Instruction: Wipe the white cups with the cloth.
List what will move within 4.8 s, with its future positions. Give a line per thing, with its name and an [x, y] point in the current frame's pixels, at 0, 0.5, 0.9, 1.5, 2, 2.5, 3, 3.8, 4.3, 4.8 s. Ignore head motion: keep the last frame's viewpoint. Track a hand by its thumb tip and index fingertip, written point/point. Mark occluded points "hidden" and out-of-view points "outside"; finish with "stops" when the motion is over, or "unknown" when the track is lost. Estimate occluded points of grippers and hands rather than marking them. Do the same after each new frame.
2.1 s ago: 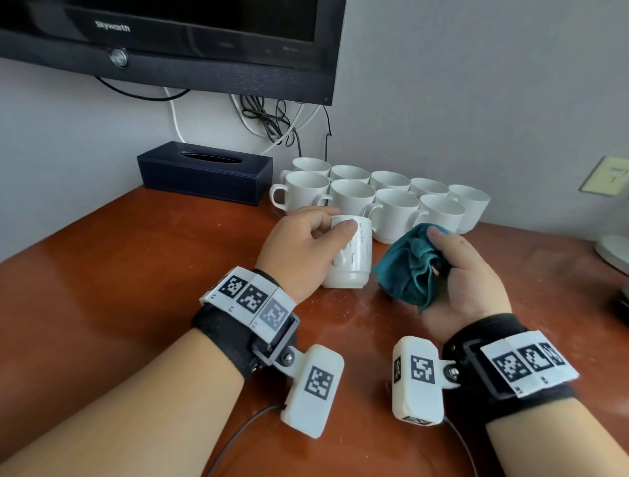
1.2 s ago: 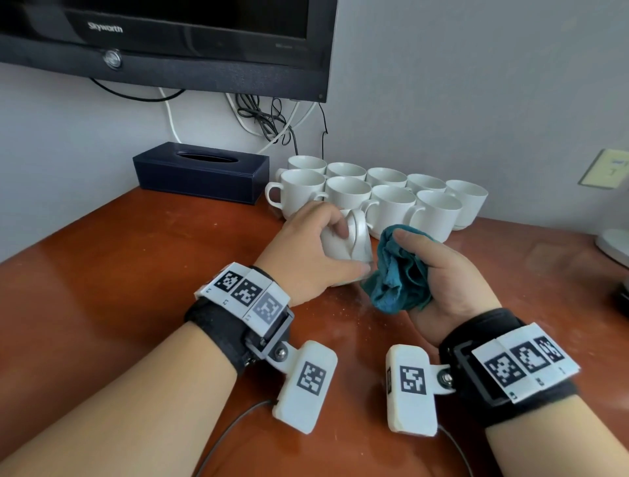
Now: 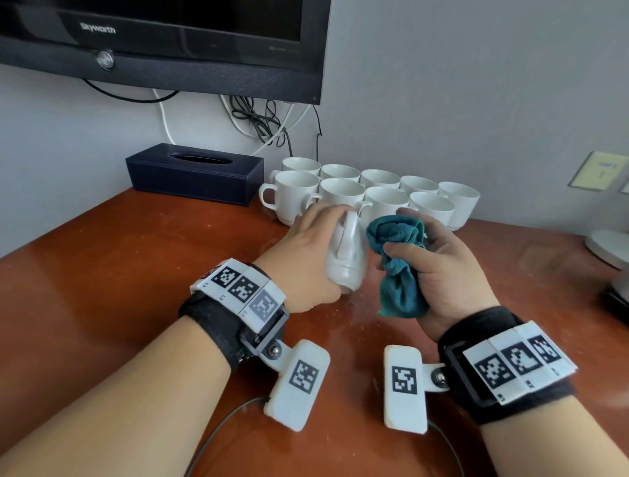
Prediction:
white cup: [347, 252] [359, 261] [344, 247] [356, 258] [349, 252] [356, 259] [349, 255] [344, 253] [353, 257] [343, 253]
teal cloth: [399, 264] [398, 261] [388, 287] [397, 260] [388, 280] [391, 275] [385, 278] [381, 283] [389, 274] [384, 282]
left hand: [338, 292]/[350, 210] [342, 296]/[367, 218] [357, 286]/[343, 203] [340, 297]/[360, 215] [361, 295]/[355, 212] [350, 296]/[365, 217] [351, 298]/[357, 216] [350, 295]/[351, 216] [344, 295]/[355, 216] [341, 294]/[346, 216]
right hand: [389, 248]/[395, 216] [389, 242]/[385, 229] [368, 270]/[361, 264] [392, 235]/[386, 217] [369, 256]/[360, 245] [375, 244]/[367, 226] [373, 250]/[364, 237] [367, 260]/[357, 246] [379, 248]/[369, 230] [372, 260]/[362, 247]

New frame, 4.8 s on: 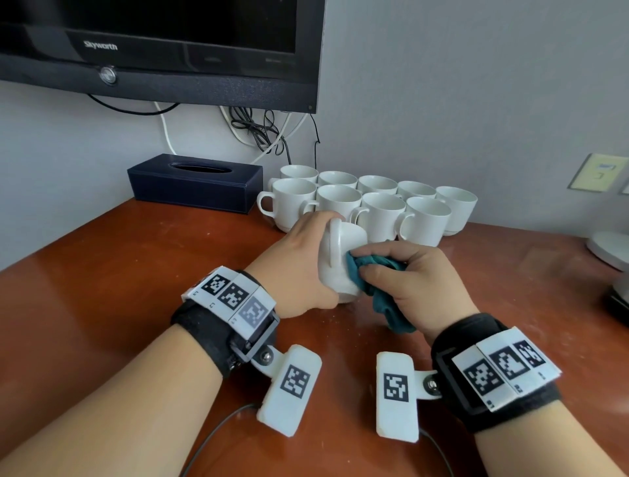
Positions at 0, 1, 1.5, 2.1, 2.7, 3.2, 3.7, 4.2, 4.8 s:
white cup: [339, 259] [358, 272] [360, 287] [357, 289] [330, 240] [356, 263] [357, 267] [352, 262] [358, 279]
teal cloth: [379, 287] [405, 280] [404, 289] [398, 287] [386, 278] [405, 277] [402, 277] [399, 281] [407, 289]
left hand: [337, 300]/[341, 223] [350, 307]/[349, 235] [349, 324]/[364, 235] [356, 323]/[359, 240] [351, 272]/[316, 213] [359, 293]/[343, 221] [357, 299]/[345, 224] [356, 295]/[341, 223] [352, 315]/[357, 231]
right hand: [368, 265]/[356, 253] [398, 239]/[383, 239] [389, 245]/[380, 261] [383, 244]/[380, 256] [368, 254]/[369, 250] [397, 236]/[391, 244] [393, 234]/[391, 239] [389, 238]/[385, 246] [389, 240]/[389, 266]

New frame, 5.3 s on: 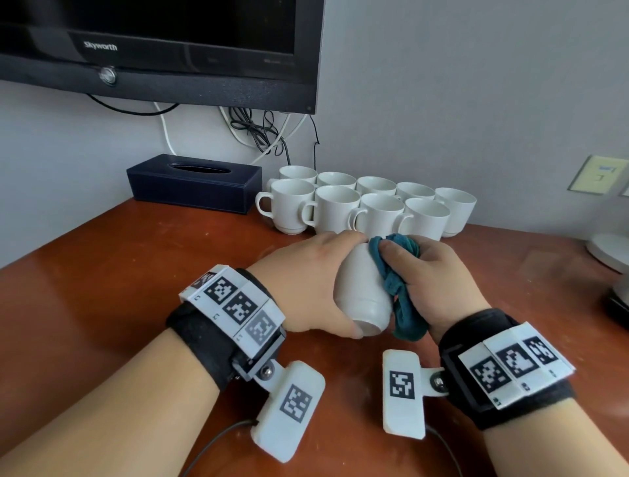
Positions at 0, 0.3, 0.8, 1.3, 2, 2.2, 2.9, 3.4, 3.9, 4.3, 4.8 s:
white cup: [362, 287] [365, 289] [338, 232] [355, 256] [358, 242] [336, 233] [349, 287] [363, 244] [349, 216] [345, 235] [352, 238]
teal cloth: [399, 285] [397, 285] [396, 280] [399, 277] [389, 277] [373, 252] [336, 240] [395, 257] [363, 297] [383, 250] [392, 255]
left hand: [365, 337]/[366, 237] [377, 337]/[364, 249] [369, 272]/[325, 211] [381, 299]/[348, 227] [376, 283]/[342, 204] [375, 274]/[336, 209] [367, 270]/[349, 240] [377, 273]/[348, 208] [365, 263]/[327, 189] [366, 258]/[337, 217] [367, 261]/[340, 218]
right hand: [381, 239]/[380, 261] [378, 239]/[381, 262] [382, 240]/[386, 255] [382, 236]/[389, 250] [402, 228]/[376, 216] [378, 225]/[365, 199] [355, 244]/[332, 213] [407, 215]/[378, 219] [419, 213]/[348, 227] [404, 212]/[377, 192] [392, 228]/[380, 203]

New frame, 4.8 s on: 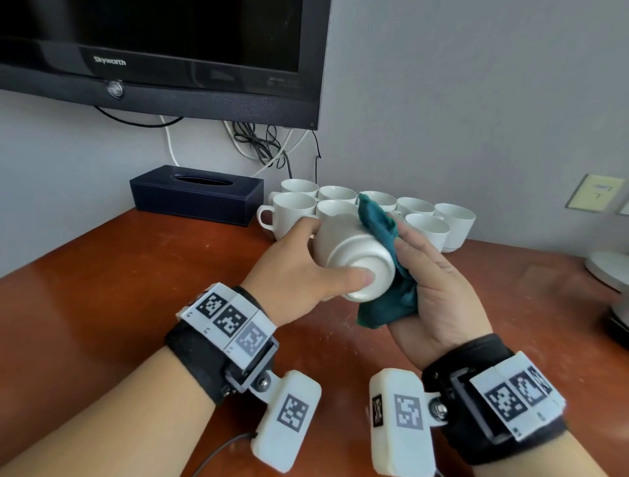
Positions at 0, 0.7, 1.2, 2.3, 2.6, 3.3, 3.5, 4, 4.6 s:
white cup: [354, 256] [379, 260] [345, 234] [330, 251] [329, 254] [341, 241] [340, 243] [335, 241] [342, 248]
teal cloth: [393, 273] [360, 335] [373, 283] [369, 260] [371, 256] [393, 279] [388, 282] [380, 285] [391, 283]
left hand: [369, 279]/[341, 234] [378, 314]/[355, 219] [359, 283]/[322, 208] [349, 237]/[325, 214] [356, 239]/[342, 218] [330, 219]/[337, 214] [337, 223]/[341, 215] [331, 212]/[344, 222] [340, 226]/[343, 220]
right hand: [393, 246]/[381, 221] [397, 232]/[354, 243] [414, 239]/[360, 231] [375, 280]/[358, 213] [370, 247]/[362, 216] [386, 249]/[367, 248] [386, 234]/[361, 244] [380, 237]/[350, 235] [384, 239]/[360, 242]

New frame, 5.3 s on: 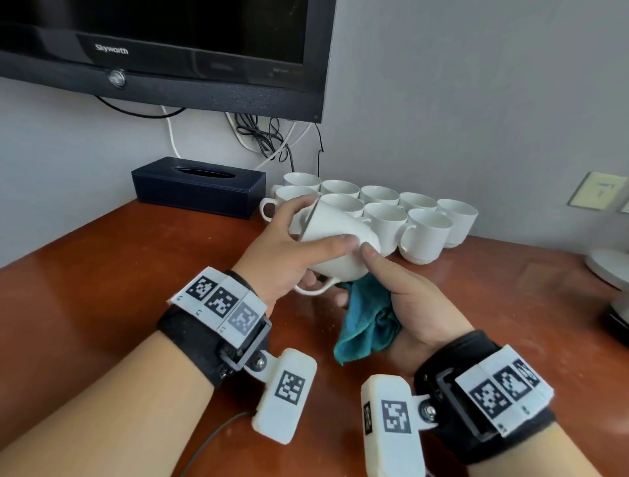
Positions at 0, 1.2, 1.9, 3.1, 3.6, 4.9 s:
white cup: [339, 242] [373, 226] [490, 247] [490, 250] [482, 243] [475, 238]
teal cloth: [368, 317] [387, 299] [541, 318] [522, 320] [514, 307] [495, 298]
left hand: [355, 233]/[326, 194] [342, 241]/[351, 255] [478, 248]/[477, 264] [484, 250]/[465, 255] [476, 242]/[460, 247] [465, 232]/[450, 250]
right hand: [362, 244]/[334, 256] [412, 227]/[369, 240] [534, 278]/[522, 250] [501, 280]/[489, 258] [491, 268]/[490, 240] [490, 266]/[489, 234]

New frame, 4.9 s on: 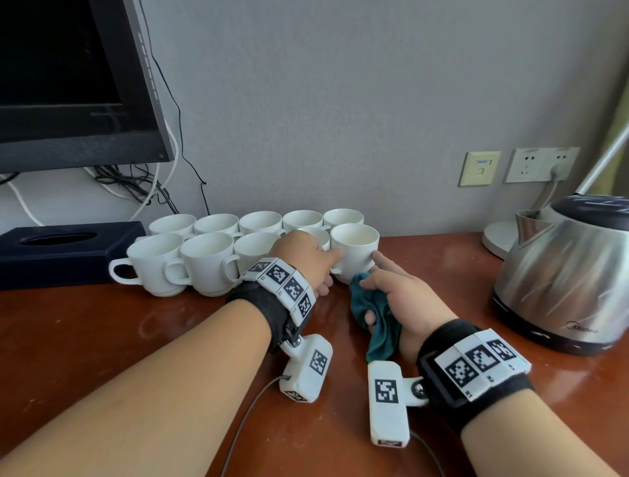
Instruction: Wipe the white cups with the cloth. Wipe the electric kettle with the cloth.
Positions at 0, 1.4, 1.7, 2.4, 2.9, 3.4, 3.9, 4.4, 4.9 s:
teal cloth: [375, 315] [313, 446] [291, 441] [552, 413] outside outside outside outside outside
steel electric kettle: [568, 275] [568, 275] [568, 275] [568, 275] [568, 275] [568, 275] [568, 275] [568, 275] [615, 263]
left hand: [340, 247]/[328, 271] [286, 330]/[281, 334] [257, 341]/[249, 321] [544, 460]/[559, 388] outside outside outside outside outside
right hand: [362, 282]/[361, 246] outside/[318, 435] [365, 475]/[345, 443] [533, 342]/[471, 354] outside outside outside outside outside

